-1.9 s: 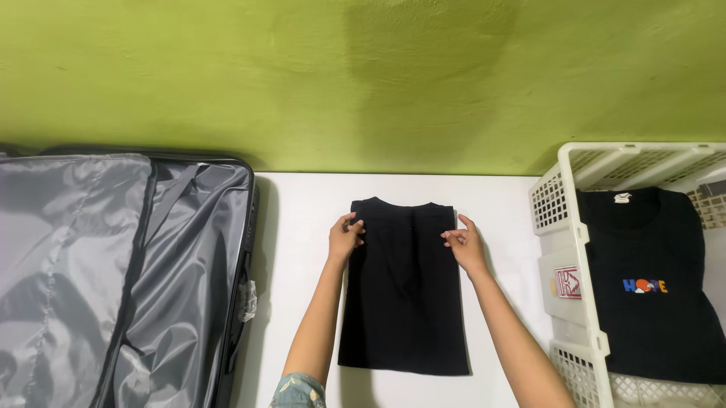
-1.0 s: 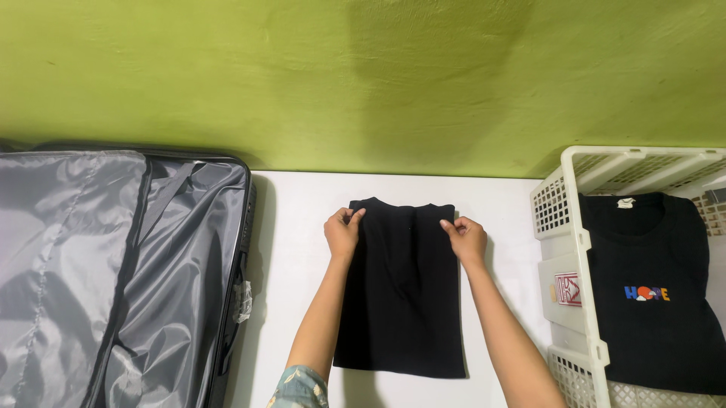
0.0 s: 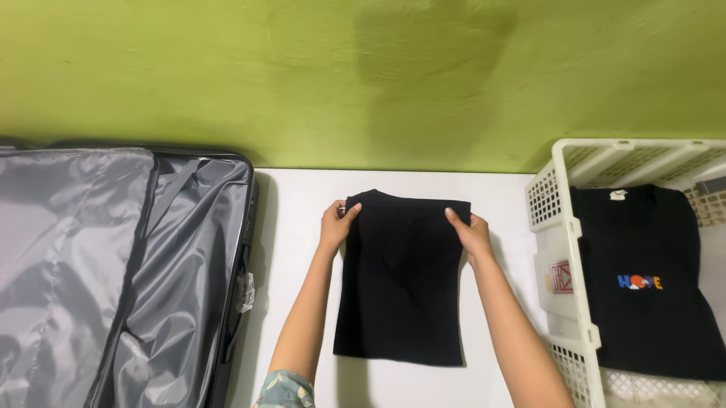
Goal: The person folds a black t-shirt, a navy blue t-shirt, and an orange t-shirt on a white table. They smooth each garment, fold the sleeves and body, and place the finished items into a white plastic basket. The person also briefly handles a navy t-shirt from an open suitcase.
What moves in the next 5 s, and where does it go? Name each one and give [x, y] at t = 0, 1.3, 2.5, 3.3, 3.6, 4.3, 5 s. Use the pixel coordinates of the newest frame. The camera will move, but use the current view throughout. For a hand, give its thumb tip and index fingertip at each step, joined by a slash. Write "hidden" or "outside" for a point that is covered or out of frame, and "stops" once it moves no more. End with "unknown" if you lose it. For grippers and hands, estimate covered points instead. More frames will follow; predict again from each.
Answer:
black t-shirt with white and red print: [403, 279] [409, 298] [408, 301] [410, 305] [413, 301] [418, 317] [397, 349]
left hand: [359, 206]/[356, 207] [337, 368]/[342, 361] [349, 339]/[337, 342] [443, 371]/[430, 338] [454, 375]/[441, 335] [365, 345]/[368, 315] [379, 356]/[358, 328]
right hand: [447, 212]/[448, 215] [460, 392]/[457, 387] [441, 378]/[460, 382] [439, 312]/[416, 293] [428, 295]/[390, 288] [424, 311]/[435, 306] [408, 351]/[397, 319]

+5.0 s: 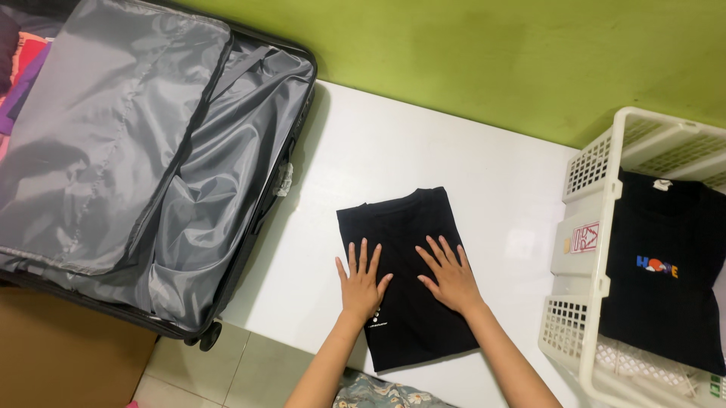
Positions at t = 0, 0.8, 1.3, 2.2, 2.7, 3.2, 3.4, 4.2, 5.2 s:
black t-shirt with white and red print: [408, 277] [409, 263] [411, 273] [492, 356] outside outside outside [713, 288] [690, 289]
left hand: [392, 275]/[379, 246] [366, 246]/[344, 233] [368, 253]/[360, 240] [441, 307]/[447, 283] [600, 400]/[600, 363] outside outside [658, 249]/[653, 225] [660, 284]/[637, 248]
right hand: [419, 277]/[418, 246] [450, 257]/[465, 250] [454, 268]/[460, 258] [554, 352]/[562, 327] outside outside outside outside [667, 291]/[688, 265]

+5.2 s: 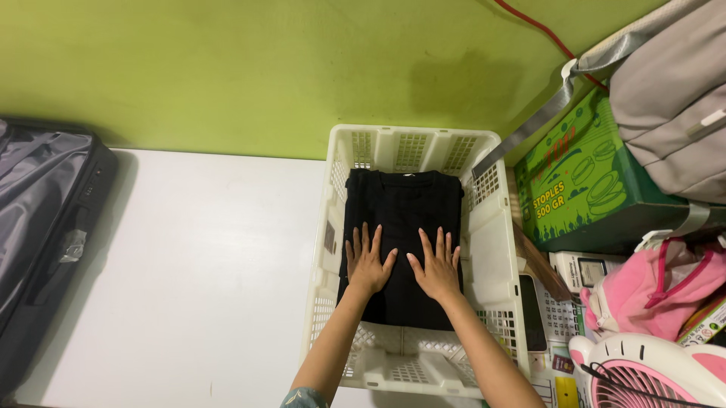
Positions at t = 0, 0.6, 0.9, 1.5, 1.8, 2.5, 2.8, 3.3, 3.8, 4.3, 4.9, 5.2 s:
left hand: [395, 251]/[377, 225] [386, 257]/[374, 226] [352, 286]/[336, 250] outside/[66, 407] outside outside outside outside outside outside outside outside
right hand: [408, 256]/[422, 229] [392, 264]/[406, 229] [363, 285]/[378, 246] outside/[99, 375] outside outside outside outside outside outside outside outside

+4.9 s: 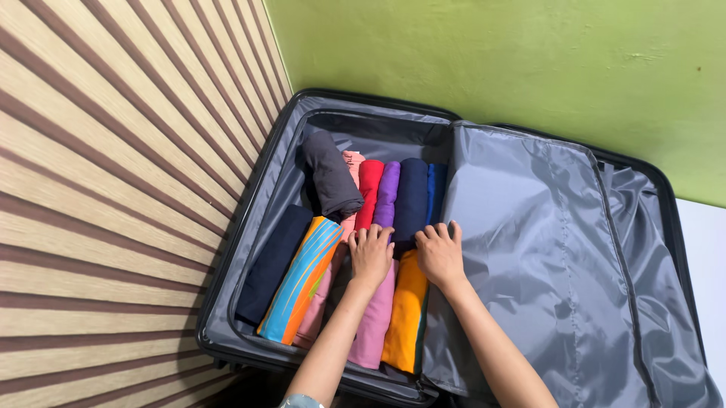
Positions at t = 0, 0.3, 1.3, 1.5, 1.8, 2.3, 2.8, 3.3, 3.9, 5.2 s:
navy blue Epson t-shirt: [411, 204] [415, 207] [461, 305] [489, 350] outside outside outside outside outside outside
left hand: [393, 245]/[391, 231] [398, 243]/[395, 233] [460, 267]/[456, 263] [496, 295]/[488, 289] [571, 368]/[558, 363] outside outside outside outside outside
right hand: [421, 242]/[420, 237] [429, 235]/[431, 232] [510, 274]/[506, 284] [543, 302]/[542, 318] [612, 367]/[610, 383] outside/[696, 401] outside outside outside outside

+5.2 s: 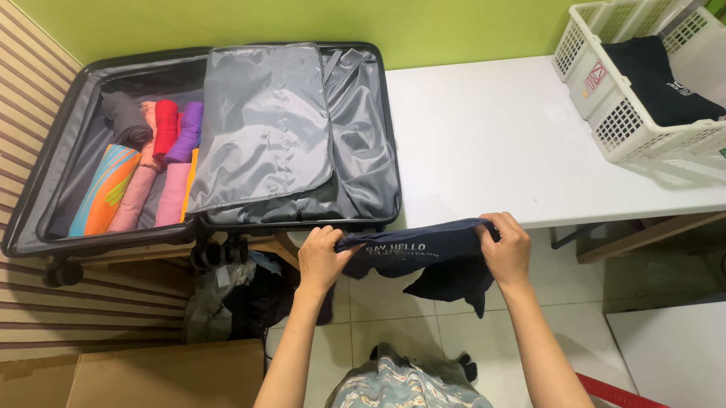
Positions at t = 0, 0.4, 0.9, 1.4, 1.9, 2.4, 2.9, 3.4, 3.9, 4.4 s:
navy blue Epson t-shirt: [417, 261] [466, 253] [529, 247] [544, 210] [532, 161] [509, 138] [488, 109] [479, 121] [476, 118] [467, 129]
left hand: [361, 246]/[340, 244] [405, 226]/[385, 231] [466, 205]/[469, 197] [479, 167]/[467, 172] [468, 95]/[463, 96] [452, 63]/[445, 65] [435, 40]/[429, 42] [429, 69]/[423, 70] [505, 67]/[500, 74] [488, 88]/[494, 82]
right hand: [478, 223]/[480, 218] [535, 208]/[549, 216] [604, 223]/[607, 219] [637, 182]/[630, 181] [605, 103]/[607, 104] [564, 68]/[567, 70] [529, 42]/[533, 43] [509, 69]/[515, 73] [518, 79]/[524, 85] [497, 84]/[496, 82]

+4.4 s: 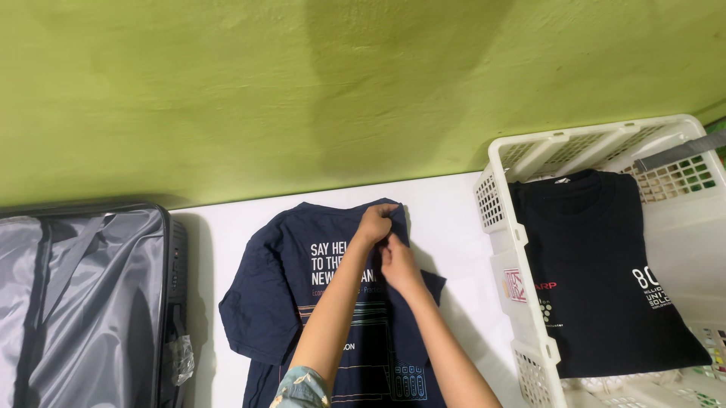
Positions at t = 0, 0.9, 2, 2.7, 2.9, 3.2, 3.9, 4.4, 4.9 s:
navy blue Epson t-shirt: [340, 322] [340, 323] [353, 328] [345, 345] [346, 349] [344, 357] [333, 389] [340, 392] [333, 391]
left hand: [385, 222]/[396, 206] [369, 238]/[355, 240] [392, 213]/[399, 202] [396, 366]/[404, 356] [400, 356]/[401, 353] [401, 388]/[402, 371] outside outside outside
right hand: [383, 248]/[385, 239] [365, 270]/[375, 266] [398, 346]/[400, 342] [420, 399]/[428, 397] outside outside outside outside outside

